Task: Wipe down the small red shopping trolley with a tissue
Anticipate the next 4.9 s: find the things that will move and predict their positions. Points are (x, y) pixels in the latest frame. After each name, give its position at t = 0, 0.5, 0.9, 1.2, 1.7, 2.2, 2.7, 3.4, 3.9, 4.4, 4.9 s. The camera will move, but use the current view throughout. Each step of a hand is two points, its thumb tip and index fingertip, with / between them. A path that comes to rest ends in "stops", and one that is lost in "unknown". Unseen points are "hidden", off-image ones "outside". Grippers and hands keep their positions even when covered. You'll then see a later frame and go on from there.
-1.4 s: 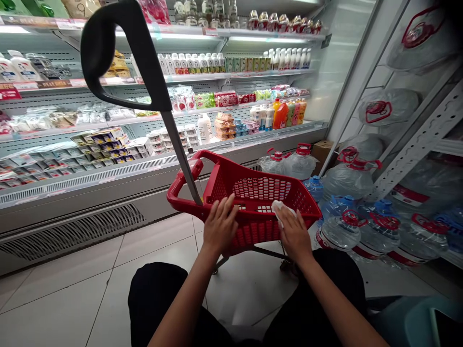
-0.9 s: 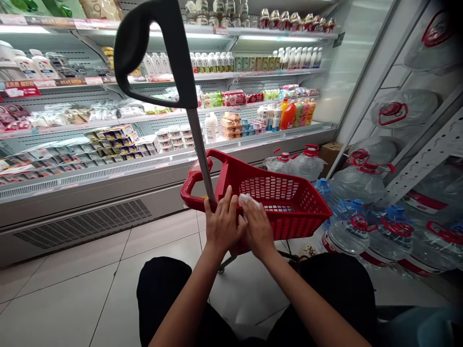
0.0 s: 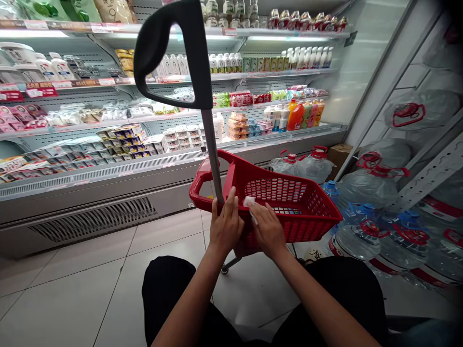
white tissue: (250, 202) (250, 202) (290, 209) (255, 204) (281, 208) (284, 209) (264, 206) (265, 206) (262, 206) (280, 218) (276, 218)
left hand: (238, 216)/(241, 196) (241, 216)/(245, 195) (245, 220)/(250, 202) (241, 218)/(248, 197) (244, 219)/(251, 198) (245, 220)/(252, 203) (244, 220)/(253, 203) (244, 219)/(252, 201) (258, 223)/(262, 203) (250, 220)/(254, 198) (247, 215)/(252, 195)
right hand: (256, 220)/(250, 202) (247, 221)/(245, 202) (291, 227)/(286, 209) (252, 224)/(249, 205) (285, 226)/(278, 208) (292, 225)/(284, 208) (270, 226)/(262, 208) (271, 222)/(263, 204) (267, 224)/(261, 206) (289, 239)/(278, 219) (287, 241)/(277, 221)

